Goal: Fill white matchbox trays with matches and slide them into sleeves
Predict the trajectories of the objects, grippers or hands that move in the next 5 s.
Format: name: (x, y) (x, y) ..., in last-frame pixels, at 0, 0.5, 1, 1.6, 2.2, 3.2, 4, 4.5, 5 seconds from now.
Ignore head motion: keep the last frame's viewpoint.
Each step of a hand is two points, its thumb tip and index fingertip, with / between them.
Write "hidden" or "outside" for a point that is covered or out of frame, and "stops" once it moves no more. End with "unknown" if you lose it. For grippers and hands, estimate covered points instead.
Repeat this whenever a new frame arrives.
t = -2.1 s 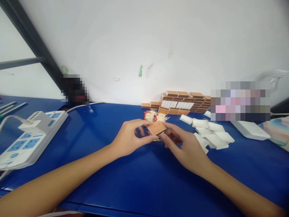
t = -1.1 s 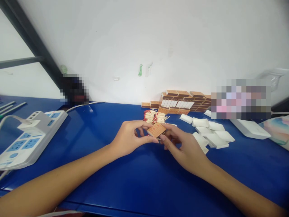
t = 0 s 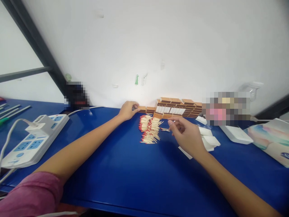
white matchbox tray: (178, 124) (178, 124) hidden hidden (178, 124) (154, 155) (153, 149) (153, 150) (153, 152)
a few red-tipped matches: (165, 130) (165, 130) (165, 130) (165, 130) (165, 130) (165, 130) (154, 142) (151, 153) (151, 153)
left hand: (139, 110)/(140, 107) (139, 115)/(139, 109) (137, 127)/(139, 123) (136, 127)/(137, 124) (140, 134)/(142, 130) (150, 163)/(146, 149) (150, 157)/(148, 147) stops
right hand: (169, 121)/(169, 122) (187, 118)/(187, 119) (160, 115)/(158, 113) (163, 116)/(155, 114) (180, 125)/(182, 127) (170, 126)/(171, 127) (161, 137)/(163, 140) (159, 137)/(161, 141) (163, 123)/(162, 123)

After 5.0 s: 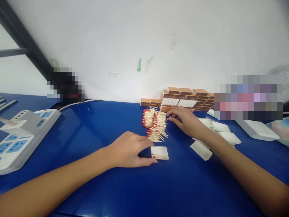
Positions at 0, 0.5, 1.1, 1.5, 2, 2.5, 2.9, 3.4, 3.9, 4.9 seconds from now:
white matchbox tray: (160, 153) (160, 153) (160, 153) (159, 149) (157, 145) (157, 144) (157, 145) (159, 150) stops
red-tipped match: hidden (166, 116) (172, 121) (176, 123) (175, 124) (159, 140) hidden hidden hidden hidden
red-tipped match: hidden (169, 120) (173, 124) (176, 125) (171, 136) (171, 135) (171, 135) (170, 135) (171, 128) (158, 144)
left hand: (157, 161)/(152, 149) (157, 162)/(152, 149) (157, 162)/(151, 149) (156, 159)/(152, 146) (154, 153)/(152, 141) (154, 153)/(150, 141) (155, 153)/(149, 143) (157, 159)/(152, 145) (157, 158)/(153, 144) (156, 156)/(151, 143)
right hand: (169, 118)/(167, 117) (171, 119)/(168, 116) (174, 120)/(176, 123) (178, 121)/(181, 125) (177, 123)/(180, 127) (164, 139)/(165, 143) (161, 142)/(162, 145) (173, 133)/(176, 138) (174, 131)/(167, 127) (161, 144)/(162, 147)

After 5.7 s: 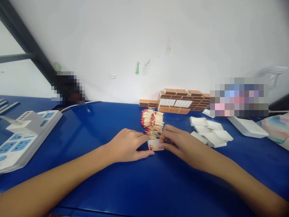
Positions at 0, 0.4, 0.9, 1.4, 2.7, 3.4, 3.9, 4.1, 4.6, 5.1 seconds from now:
white matchbox tray: (156, 145) (156, 148) (157, 157) (157, 156) (158, 157) (159, 165) (159, 166) (158, 166) (156, 155) (153, 149)
small bunch of red-tipped matches: hidden hidden hidden hidden hidden (151, 139) (150, 139) (151, 140) (158, 140) (159, 139)
left hand: (154, 153)/(149, 142) (155, 156)/(149, 145) (153, 163)/(149, 152) (152, 164)/(147, 152) (154, 163)/(147, 153) (155, 174)/(146, 162) (155, 175)/(145, 162) (155, 174)/(145, 162) (153, 164)/(144, 154) (151, 157)/(143, 148)
right hand: (161, 143)/(162, 147) (160, 143)/(164, 148) (161, 135)/(165, 140) (160, 140)/(163, 142) (158, 141)/(159, 141) (158, 141)/(162, 144) (152, 140)/(152, 140) (151, 140)/(154, 142) (161, 140)/(165, 143) (163, 140)/(167, 142)

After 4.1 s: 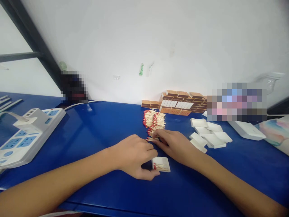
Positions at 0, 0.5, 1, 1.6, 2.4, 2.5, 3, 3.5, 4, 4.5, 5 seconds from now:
white matchbox tray: (161, 165) (158, 154) (156, 148) stops
small bunch of red-tipped matches: (153, 139) (159, 140) (161, 138) (159, 139) (156, 145) (156, 145) (156, 146) (156, 146) (156, 146) (156, 146) hidden
left hand: (158, 171)/(148, 160) (156, 162)/(147, 152) (154, 155)/(145, 147) (153, 152)/(145, 144) (154, 153)/(145, 145) (154, 153)/(144, 145) (155, 153)/(145, 145) (155, 153)/(146, 145) (156, 153)/(149, 142) (156, 153)/(148, 143) (156, 153)/(147, 144)
right hand: (153, 139)/(156, 141) (162, 140)/(167, 142) (165, 139)/(169, 141) (164, 140)/(167, 141) (165, 143)/(168, 147) (165, 143)/(167, 148) (161, 142)/(163, 146) (160, 143)/(161, 146) (161, 144)/(164, 149) (161, 144)/(164, 147) (161, 143)/(162, 147)

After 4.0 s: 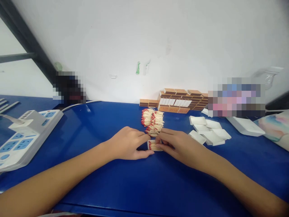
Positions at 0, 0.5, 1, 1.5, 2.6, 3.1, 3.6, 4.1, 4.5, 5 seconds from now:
small bunch of red-tipped matches: hidden hidden hidden hidden hidden (156, 133) (158, 133) (162, 127) (160, 130) (155, 137)
left hand: (154, 152)/(147, 141) (154, 152)/(147, 142) (154, 153)/(146, 143) (154, 153)/(144, 144) (153, 150)/(147, 142) (154, 157)/(146, 147) (155, 156)/(146, 147) (154, 153)/(146, 144) stops
right hand: (159, 143)/(162, 148) (159, 143)/(162, 146) (159, 142)/(160, 146) (158, 143)/(158, 147) (166, 128)/(163, 128) (160, 134)/(163, 136) (162, 134)/(164, 137) (168, 128)/(171, 132) (164, 131)/(168, 137) (158, 139)/(163, 145)

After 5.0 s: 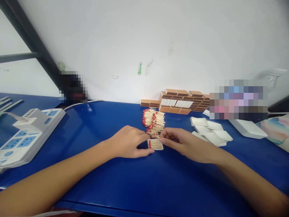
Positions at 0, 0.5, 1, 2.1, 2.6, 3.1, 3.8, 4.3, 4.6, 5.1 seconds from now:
small bunch of red-tipped matches: (157, 137) (157, 139) (155, 143) (155, 144) (155, 144) hidden hidden hidden hidden hidden
left hand: (154, 151)/(147, 142) (156, 149)/(148, 145) (156, 149)/(150, 143) (156, 151)/(153, 141) (156, 152)/(152, 143) (153, 155)/(147, 147) (151, 155)/(145, 147) stops
right hand: (159, 139)/(164, 145) (159, 139)/(164, 145) (157, 141)/(162, 147) (156, 144)/(160, 147) (156, 146)/(157, 148) (164, 132)/(165, 135) (160, 140)/(161, 140) (159, 138)/(159, 139) (158, 138)/(159, 139) (160, 138)/(163, 139)

